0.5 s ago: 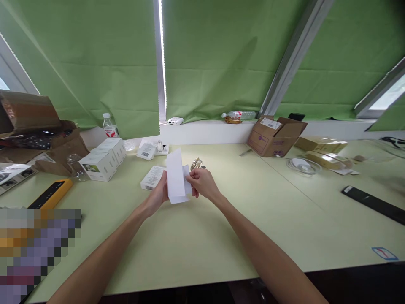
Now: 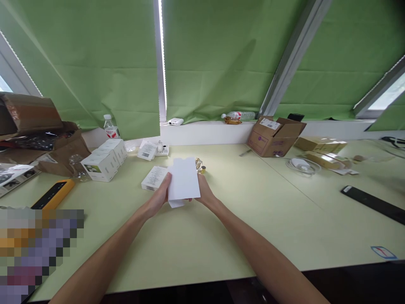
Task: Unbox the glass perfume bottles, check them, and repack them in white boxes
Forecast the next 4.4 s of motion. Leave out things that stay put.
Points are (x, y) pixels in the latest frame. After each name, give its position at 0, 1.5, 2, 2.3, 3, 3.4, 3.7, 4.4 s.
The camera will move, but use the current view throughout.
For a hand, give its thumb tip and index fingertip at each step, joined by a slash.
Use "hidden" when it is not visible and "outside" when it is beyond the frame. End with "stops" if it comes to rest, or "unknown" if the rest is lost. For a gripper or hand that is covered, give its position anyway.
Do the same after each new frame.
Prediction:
white folded cardboard liner: (184, 180) (170, 182) (173, 178) (175, 172) (173, 169) (177, 174) (183, 166) (184, 165)
small white perfume box with barcode: (154, 177) (154, 177) (154, 177) (154, 177) (154, 177) (154, 177) (159, 177) (163, 178)
left hand: (169, 175)/(185, 178) (167, 172)/(174, 174) (167, 173)/(172, 173) (170, 173)/(171, 173) (167, 171)/(172, 174) (170, 174)/(176, 176) (162, 174)/(153, 166) (167, 187)/(159, 176)
right hand: (185, 189)/(182, 191) (179, 181)/(179, 190) (181, 181)/(185, 189) (182, 178)/(186, 160) (179, 185)/(187, 159) (184, 177)/(183, 178) (188, 171)/(188, 172) (188, 170)/(189, 171)

